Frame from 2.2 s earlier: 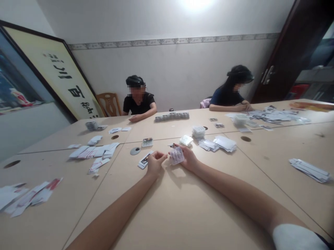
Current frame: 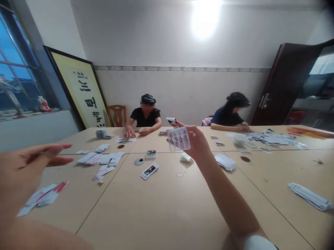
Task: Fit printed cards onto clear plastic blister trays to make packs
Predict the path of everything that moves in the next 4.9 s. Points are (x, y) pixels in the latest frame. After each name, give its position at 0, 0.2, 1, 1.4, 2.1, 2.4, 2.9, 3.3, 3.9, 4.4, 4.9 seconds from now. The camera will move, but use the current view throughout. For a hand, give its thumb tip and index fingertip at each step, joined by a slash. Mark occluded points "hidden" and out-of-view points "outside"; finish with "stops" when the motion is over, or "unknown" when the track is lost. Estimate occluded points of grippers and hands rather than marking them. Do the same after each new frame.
clear plastic blister tray: (179, 140) (181, 138) (182, 139) (184, 139) (189, 140) (189, 139) (192, 138) (194, 138) (193, 137) (197, 137) (194, 138)
black printed card with white back: (171, 119) (173, 116) (171, 115) (174, 115) (180, 114) (182, 114) (185, 113) (187, 113) (187, 111) (193, 109) (195, 107)
right hand: (185, 127)/(177, 121) (187, 126)/(179, 117) (188, 124)/(178, 117) (190, 124)/(182, 117) (193, 124)/(187, 112) (194, 124)/(188, 115) (197, 122)/(190, 115) (199, 122)/(192, 115) (202, 123)/(193, 113) (207, 124)/(201, 111) (203, 126)/(203, 109)

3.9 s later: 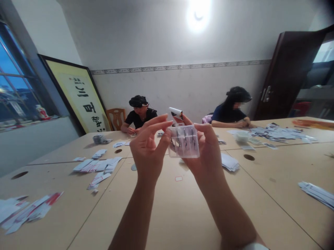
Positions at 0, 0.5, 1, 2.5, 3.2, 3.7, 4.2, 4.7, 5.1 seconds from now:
clear plastic blister tray: (184, 142) (187, 141) (183, 143) (173, 142) (181, 137) (195, 131) (197, 131) (184, 134) (173, 133)
black printed card with white back: (176, 112) (181, 108) (181, 107) (176, 107) (178, 108) (192, 108) (193, 107) (183, 111) (194, 110)
left hand: (173, 131)/(174, 125) (179, 132)/(180, 129) (174, 132)/(177, 131) (166, 129)/(168, 133) (138, 130)/(117, 124) (173, 138)/(175, 138) (172, 142)/(171, 127) (180, 134)/(175, 122) (176, 137)/(169, 130)
right hand: (193, 124)/(183, 113) (198, 126)/(191, 111) (192, 129)/(193, 108) (179, 132)/(187, 108) (198, 118)/(185, 111) (209, 114)/(198, 111) (212, 113)/(200, 110) (192, 118)/(189, 112) (194, 120)/(201, 111)

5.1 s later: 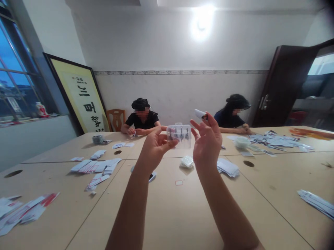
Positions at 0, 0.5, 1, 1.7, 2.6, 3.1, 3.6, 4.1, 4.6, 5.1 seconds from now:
clear plastic blister tray: (179, 136) (168, 133) (174, 136) (180, 138) (182, 139) (184, 139) (184, 141) stops
black printed card with white back: (200, 115) (194, 127) (190, 131) (187, 135) (189, 138) stops
left hand: (182, 140)/(174, 132) (172, 136)/(165, 124) (176, 140)/(171, 126) (178, 134)/(176, 128) (180, 134)/(178, 128) (184, 134)/(180, 131) (183, 134)/(181, 131) (182, 134)/(182, 132) (181, 133)/(181, 132) (178, 129)/(180, 131)
right hand: (200, 124)/(206, 115) (199, 129)/(198, 122) (192, 128)/(194, 125) (180, 133)/(188, 133) (187, 133)/(192, 135) stops

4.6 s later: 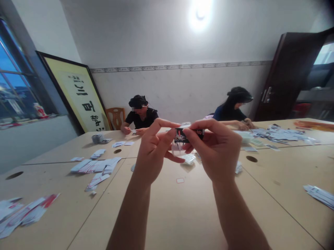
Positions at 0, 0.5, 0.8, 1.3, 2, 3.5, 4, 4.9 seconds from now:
left hand: (178, 131)/(178, 129) (174, 127)/(177, 129) (181, 129)/(176, 130) (181, 130)/(176, 131) (179, 129)/(177, 131) (190, 138)/(181, 131) stops

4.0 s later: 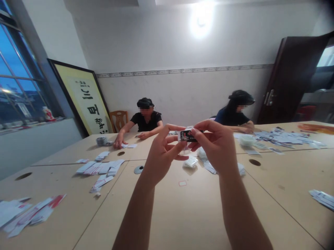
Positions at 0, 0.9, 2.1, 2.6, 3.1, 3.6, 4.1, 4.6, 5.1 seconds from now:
clear plastic blister tray: (187, 140) (188, 139) (187, 140) (187, 141) (183, 140) (181, 137) (181, 138) (182, 138) (184, 137)
black printed card with white back: (190, 135) (188, 136) (188, 137) (188, 136) (187, 132) (182, 131) (183, 131) (184, 131) (186, 131)
left hand: (192, 141)/(184, 133) (192, 140)/(186, 134) (192, 140)/(187, 134) (191, 142)/(183, 133) (183, 133)/(178, 133) (179, 130)/(173, 131) (178, 129)/(173, 131) (181, 131)/(174, 132) (185, 131)/(178, 132)
right hand: (190, 130)/(193, 134) (190, 131)/(192, 134) (190, 132)/(194, 136) (192, 128)/(196, 133) (184, 134)/(191, 131) (188, 130)/(195, 126) (188, 128)/(195, 128) (189, 128)/(197, 131) (192, 127)/(200, 130)

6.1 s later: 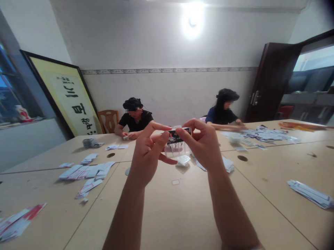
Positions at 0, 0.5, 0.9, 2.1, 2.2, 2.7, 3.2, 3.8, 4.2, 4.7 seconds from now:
clear plastic blister tray: (176, 142) (175, 140) (162, 133) (146, 160) stops
black printed card with white back: (177, 135) (173, 132) (161, 127) (146, 157) stops
left hand: (172, 131)/(169, 132) (176, 140)/(166, 131) (156, 133)/(153, 123) (142, 156)/(138, 156) (143, 156)/(139, 155) (137, 137)/(135, 136) (99, 130)/(99, 119) (114, 129)/(115, 121) (117, 129)/(118, 122) (106, 131)/(106, 123)
right hand: (175, 130)/(184, 134) (184, 130)/(178, 128) (188, 136)/(183, 120) unknown

